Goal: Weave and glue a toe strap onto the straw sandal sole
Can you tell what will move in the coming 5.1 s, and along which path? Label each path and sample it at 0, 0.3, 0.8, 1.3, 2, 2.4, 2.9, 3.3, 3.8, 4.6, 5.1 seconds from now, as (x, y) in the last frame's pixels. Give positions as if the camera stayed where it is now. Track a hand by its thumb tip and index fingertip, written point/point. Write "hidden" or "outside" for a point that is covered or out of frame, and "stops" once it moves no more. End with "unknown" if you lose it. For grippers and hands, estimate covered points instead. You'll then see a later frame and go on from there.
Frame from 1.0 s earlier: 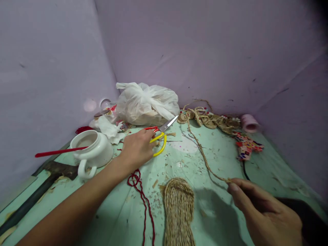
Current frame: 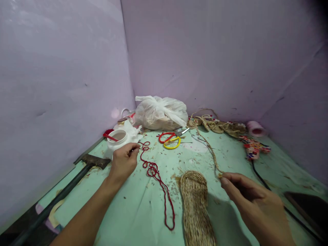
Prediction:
length of red yarn: (153, 171) (160, 182) (163, 180) (148, 159) (142, 158) stops
twisted straw cord: (212, 153) (210, 156) (209, 157) (203, 160) (205, 143) (202, 154) (198, 149) (199, 149) (200, 147) (205, 154) (204, 153)
left hand: (138, 149)/(140, 146) (157, 175)/(162, 180) (159, 177)/(160, 183) (148, 157)/(150, 149) (211, 159)/(213, 156) (205, 154)/(201, 156) (191, 147)/(190, 149) (196, 153)/(195, 158) (211, 169)/(209, 177) (202, 184)/(211, 185) (192, 182)/(198, 185)
right hand: (221, 179)/(219, 180) (223, 181)/(220, 181) (217, 182)/(215, 185) (195, 206)/(190, 208) (205, 157)/(200, 153) (207, 150)/(198, 145) (270, 164)/(253, 154) (244, 150)/(234, 146) (207, 167)/(201, 167) (205, 182)/(211, 189) (204, 184)/(206, 191)

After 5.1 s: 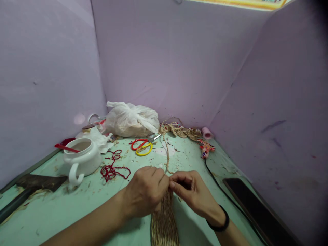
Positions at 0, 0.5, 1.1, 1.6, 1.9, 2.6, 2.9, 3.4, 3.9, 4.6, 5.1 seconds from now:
length of red yarn: (110, 170) (110, 170) (110, 170) (113, 172) (121, 170) (143, 167) (125, 171) (130, 152) (134, 156) (130, 176) (126, 172)
twisted straw cord: (168, 157) (170, 160) (164, 161) (167, 164) (168, 165) (162, 151) (160, 151) (166, 163) (162, 147) (163, 154) (163, 154)
left hand: (158, 186)/(163, 188) (159, 188)/(162, 191) (143, 173)/(145, 177) (112, 158)/(115, 160) (114, 176)/(118, 176) (144, 171)/(140, 175) (131, 157)/(130, 158) (112, 143)/(112, 144) (115, 144)/(116, 142) (129, 166)/(130, 163) (123, 157)/(121, 154)
right hand: (167, 185)/(169, 192) (169, 187)/(166, 194) (172, 180)/(170, 182) unknown

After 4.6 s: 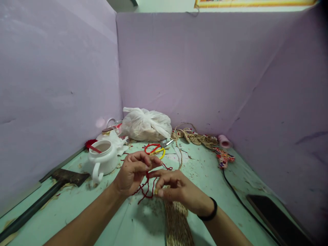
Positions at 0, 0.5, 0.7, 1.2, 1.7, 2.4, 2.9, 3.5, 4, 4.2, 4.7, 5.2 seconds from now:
length of red yarn: (148, 179) (144, 174) (145, 169) (160, 180) (164, 177) (144, 189) (169, 171) (168, 172) (169, 175) (146, 194) (164, 214) (162, 215)
twisted straw cord: (181, 160) (180, 160) (180, 159) (185, 170) (186, 172) (184, 169) (185, 168) (182, 168) (183, 166) (182, 167) stops
left hand: (148, 169)/(149, 166) (142, 159)/(140, 157) (134, 151)/(132, 149) (181, 204)/(195, 201) (174, 192)/(179, 198) (179, 186)/(176, 195) (177, 193)/(176, 197) (179, 198)/(178, 203) (185, 189)/(181, 194) (185, 188)/(180, 193) (176, 184)/(173, 190) (176, 190)/(173, 192)
right hand: (156, 195)/(157, 198) (155, 198)/(158, 199) (167, 191)/(168, 194) (185, 208)/(189, 216) (179, 192)/(177, 194) (178, 193)/(178, 200) (175, 200)/(176, 210) (173, 209)/(175, 219) (182, 185)/(182, 195) (179, 186)/(179, 195) (181, 197)/(178, 188) (180, 192)/(183, 199)

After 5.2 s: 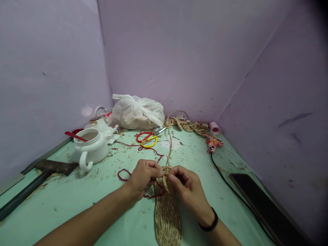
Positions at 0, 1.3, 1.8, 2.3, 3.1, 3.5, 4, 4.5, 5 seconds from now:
length of red yarn: (150, 196) (151, 169) (147, 169) (140, 204) (134, 184) (134, 184) (135, 184) (133, 182) (133, 182)
left hand: (164, 174)/(161, 175) (149, 189)/(152, 194) (160, 195)/(158, 207) (154, 178)/(158, 182) (160, 187)/(161, 192) (161, 189)/(160, 190) (160, 185)/(160, 188) (161, 185)/(164, 189) (164, 180)/(167, 179)
right hand: (168, 175)/(171, 181) (164, 188)/(163, 191) (165, 189)/(159, 195) (170, 189)/(165, 200) (167, 190)/(168, 196) (166, 191)/(163, 195) (164, 189)/(171, 191) (165, 191)/(172, 191) (170, 193)/(171, 197)

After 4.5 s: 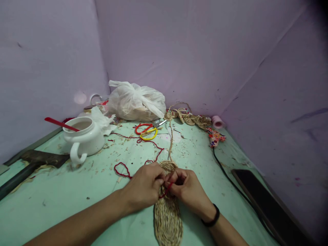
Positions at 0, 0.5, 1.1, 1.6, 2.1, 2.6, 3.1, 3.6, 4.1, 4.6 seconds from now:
length of red yarn: (131, 177) (130, 177) (130, 177) (129, 176) (128, 175) (142, 191) (128, 175) (147, 162) (145, 162) (160, 192)
left hand: (161, 180)/(164, 185) (164, 175)/(167, 174) (160, 177)/(170, 177) (159, 177)/(164, 181) (155, 174)/(158, 177) (154, 168)/(160, 166) (163, 168)/(156, 179) (163, 176)/(161, 184) (161, 184)/(160, 187) (161, 171)/(169, 171)
right hand: (165, 186)/(172, 187) (170, 189)/(171, 193) (170, 182)/(165, 187) (170, 181)/(163, 184) (173, 181)/(169, 189) (174, 183)/(172, 189) (174, 181)/(167, 177) (176, 173)/(179, 186) (175, 172)/(180, 186) (175, 172)/(173, 180)

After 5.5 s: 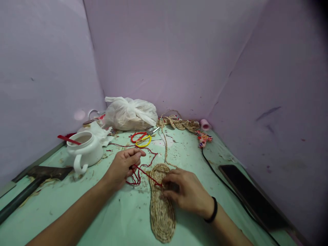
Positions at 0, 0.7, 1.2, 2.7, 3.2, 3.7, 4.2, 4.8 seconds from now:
scissors with red and yellow handles: (145, 137) (147, 136) (143, 131) hidden (166, 187) (155, 182) (144, 177) (150, 182)
length of red yarn: (139, 171) (136, 181) (139, 176) (137, 178) (137, 178) (141, 165) stops
twisted straw cord: (166, 155) (167, 151) (171, 148) (171, 150) (170, 148) (169, 144) (168, 149) (167, 146)
left hand: (145, 154)/(144, 156) (147, 135)/(146, 132) (146, 133)/(145, 128) unknown
right hand: (163, 190)/(162, 189) (182, 158)/(179, 160) (180, 157)/(176, 161) (181, 159)/(181, 160) (176, 163)/(176, 166) (176, 164)/(176, 167) (176, 159)/(175, 159) (170, 163)/(170, 163)

